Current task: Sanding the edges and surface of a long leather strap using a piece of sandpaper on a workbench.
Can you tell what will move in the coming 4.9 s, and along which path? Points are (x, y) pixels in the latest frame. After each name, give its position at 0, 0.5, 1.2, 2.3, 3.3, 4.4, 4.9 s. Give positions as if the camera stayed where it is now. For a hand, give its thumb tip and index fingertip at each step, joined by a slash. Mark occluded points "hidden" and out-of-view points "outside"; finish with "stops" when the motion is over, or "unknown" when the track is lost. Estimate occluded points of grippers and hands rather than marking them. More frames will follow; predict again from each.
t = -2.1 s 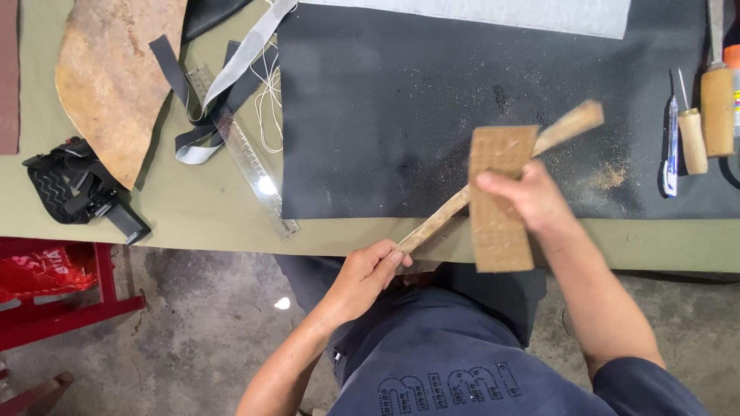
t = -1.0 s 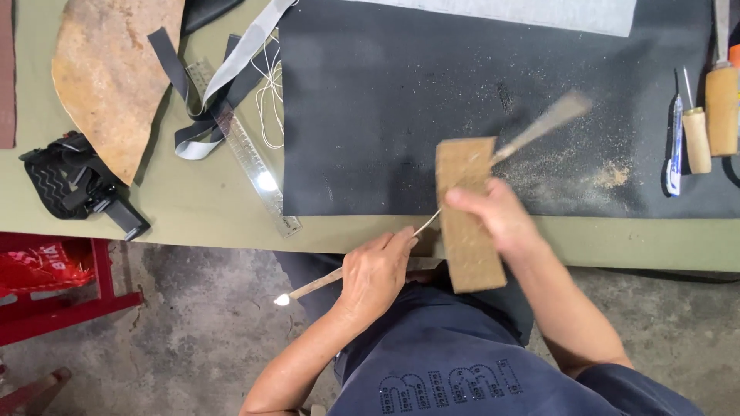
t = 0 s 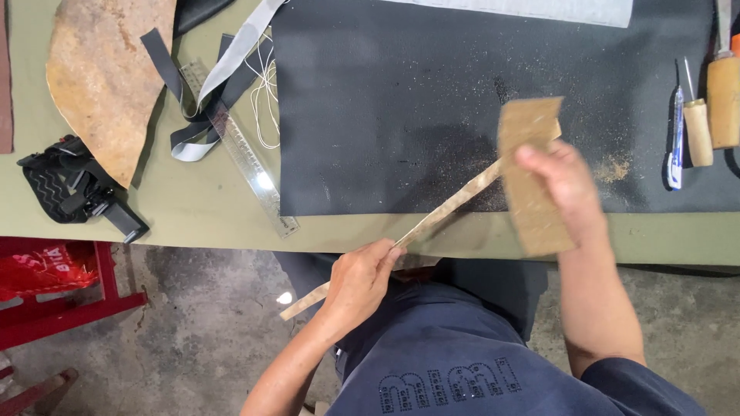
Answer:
long tan leather strap: (425, 224) (429, 209) (486, 162) (441, 219) (434, 218) (401, 210) (416, 230)
brown sandpaper piece: (532, 177) (485, 227) (457, 236) (490, 198) (489, 201) (545, 170) (506, 175)
left hand: (397, 249)/(394, 268) (418, 226)/(422, 209) (426, 221)/(429, 244) (413, 239)/(419, 257) (403, 237)/(412, 256) (380, 231)/(382, 251) (390, 248)/(395, 267)
right hand: (523, 151)/(530, 153) (484, 207)/(484, 193) (426, 223)/(429, 210) (463, 184)/(469, 176) (465, 183)/(467, 173) (530, 163)/(530, 161) (486, 160)/(487, 167)

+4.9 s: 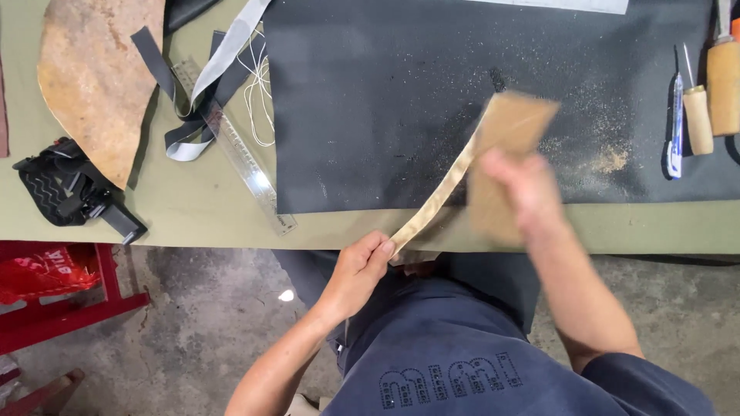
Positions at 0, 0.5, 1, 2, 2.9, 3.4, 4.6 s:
long tan leather strap: (414, 225) (415, 226) (421, 229) (422, 204) (411, 194) (428, 205) (423, 218)
brown sandpaper piece: (504, 168) (501, 173) (487, 181) (460, 204) (486, 176) (488, 168) (537, 148)
left hand: (389, 244)/(394, 262) (396, 244)/(391, 259) (416, 243)/(410, 251) (416, 212)/(424, 228) (392, 201)/(392, 224) (411, 205)/(415, 226) (412, 218)/(413, 239)
right hand: (484, 153)/(485, 160) (486, 156)/(488, 153) (477, 163)/(480, 158) (450, 185)/(448, 178) (469, 159)/(473, 148) (450, 156)/(471, 148) (522, 124)/(539, 123)

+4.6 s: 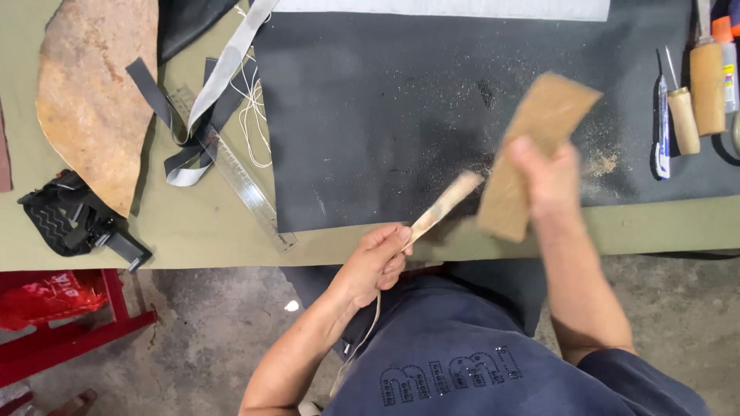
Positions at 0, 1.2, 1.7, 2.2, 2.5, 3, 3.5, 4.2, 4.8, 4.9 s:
long tan leather strap: (419, 229) (400, 281) (418, 280) (419, 280) (420, 278) (420, 281) (414, 274) (415, 281) (406, 283) (402, 286)
brown sandpaper piece: (526, 155) (476, 213) (483, 183) (461, 214) (462, 211) (487, 177) (484, 173) (479, 200) (465, 206) (463, 208)
left hand: (407, 229)/(410, 249) (437, 194)/(444, 212) (449, 198)/(453, 222) (445, 190)/(453, 214) (445, 192)/(452, 217) (449, 200)/(453, 225) (438, 196)/(444, 217) (448, 199)/(450, 222) (446, 201)/(446, 220) (444, 200)/(444, 216)
right hand: (511, 132)/(527, 129) (458, 189)/(470, 190) (493, 160)/(491, 156) (475, 179)/(470, 212) (479, 175)/(471, 205) (519, 144)/(479, 173) (510, 144)/(498, 172) (471, 177)/(482, 161) (483, 177)/(482, 180) (461, 189)/(466, 193)

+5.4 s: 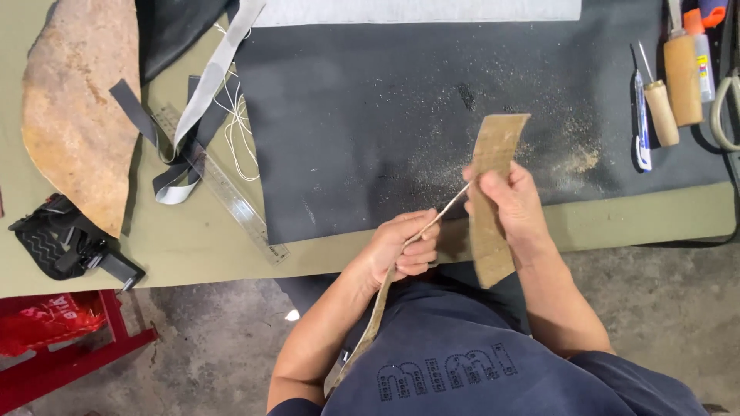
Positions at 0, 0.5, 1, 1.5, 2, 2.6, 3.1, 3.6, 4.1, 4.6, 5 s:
long tan leather strap: (388, 277) (379, 290) (373, 305) (429, 234) (409, 219) (491, 155) (397, 243) (414, 170) (425, 194) (412, 231) (442, 185)
brown sandpaper piece: (491, 200) (494, 194) (460, 212) (470, 224) (478, 194) (449, 224) (540, 135) (469, 185) (460, 208) (454, 218) (461, 226)
left hand: (434, 210)/(425, 234) (444, 215)/(455, 225) (432, 218)/(443, 229) (417, 242)/(427, 254) (396, 231)/(410, 240) (415, 236)/(422, 250) (378, 261)/(388, 273) (416, 211)/(411, 204) (419, 223)/(418, 216) (407, 231)/(420, 247) (400, 231)/(413, 245)
right hand: (477, 172)/(469, 173) (480, 166)/(483, 163) (437, 207)/(444, 193) (454, 204)/(448, 193) (458, 202)/(474, 167) (430, 209)/(425, 202) (515, 143)/(522, 152) (452, 208)/(453, 204) (423, 218)/(442, 199) (424, 238)/(418, 204) (429, 242)/(420, 214)

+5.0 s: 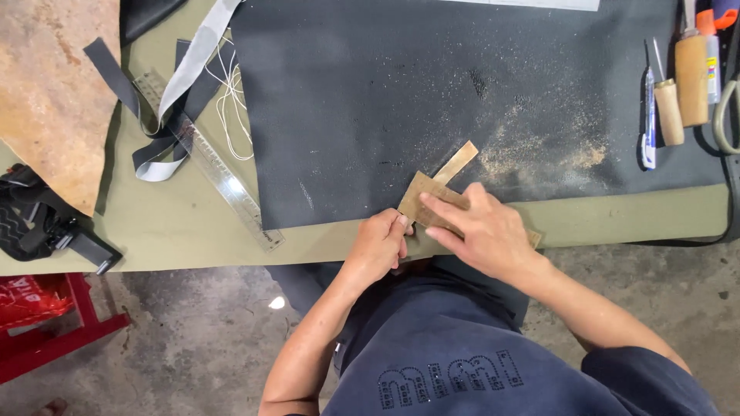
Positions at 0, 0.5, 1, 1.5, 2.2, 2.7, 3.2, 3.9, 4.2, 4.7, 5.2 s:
long tan leather strap: (445, 173) (408, 219) (414, 212) (413, 216) (420, 218) (400, 221) (413, 217) (424, 217) (440, 209) (405, 239) (441, 214)
brown sandpaper piece: (465, 216) (445, 203) (448, 207) (490, 197) (466, 216) (571, 195) (469, 204) (517, 180) (497, 209) (599, 159) (498, 204)
left hand: (400, 219)/(413, 234) (399, 219)/(406, 238) (403, 216)/(403, 230) (406, 218)/(406, 231) (413, 220)/(410, 234) (389, 226)/(401, 233) (407, 217)/(404, 232) (421, 216)/(418, 231) (432, 219)/(436, 234) (391, 248)/(389, 267) (432, 218)/(429, 238)
right hand: (432, 232)/(423, 202) (412, 207)/(405, 174) (422, 192)/(444, 198) (460, 190)/(486, 186) (439, 209)/(472, 213) (556, 174)/(561, 183) (440, 189)/(461, 191) (498, 168)/(528, 129) (475, 200)/(490, 168) (582, 133)/(591, 122) (465, 183)/(467, 169)

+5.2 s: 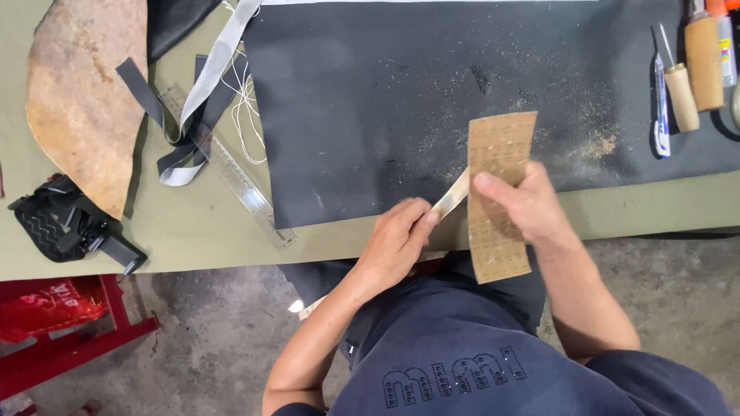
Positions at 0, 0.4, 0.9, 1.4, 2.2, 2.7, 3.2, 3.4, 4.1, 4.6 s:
long tan leather strap: (442, 208) (441, 222) (432, 215) (449, 216) (445, 206) (433, 203) (414, 232) (409, 212) (410, 198) (442, 198)
brown sandpaper piece: (499, 196) (527, 167) (513, 179) (498, 211) (504, 178) (469, 204) (521, 182) (578, 147) (551, 143) (501, 162)
left hand: (432, 212)/(431, 233) (434, 221)/(433, 244) (423, 214)/(425, 241) (440, 219)/(458, 231) (446, 216)/(455, 207) (425, 210)/(435, 217) (394, 254)/(404, 263) (390, 232)/(403, 238) (399, 217)/(413, 220) (422, 214)/(433, 223)
right hand: (465, 178)/(467, 164) (479, 138)/(521, 140) (490, 145)/(500, 147) (472, 189)/(469, 175) (488, 146)/(496, 140) (445, 175)/(447, 169) (507, 146)/(522, 163) (560, 136)/(579, 121) (540, 115)/(526, 117) (483, 147)/(477, 140)

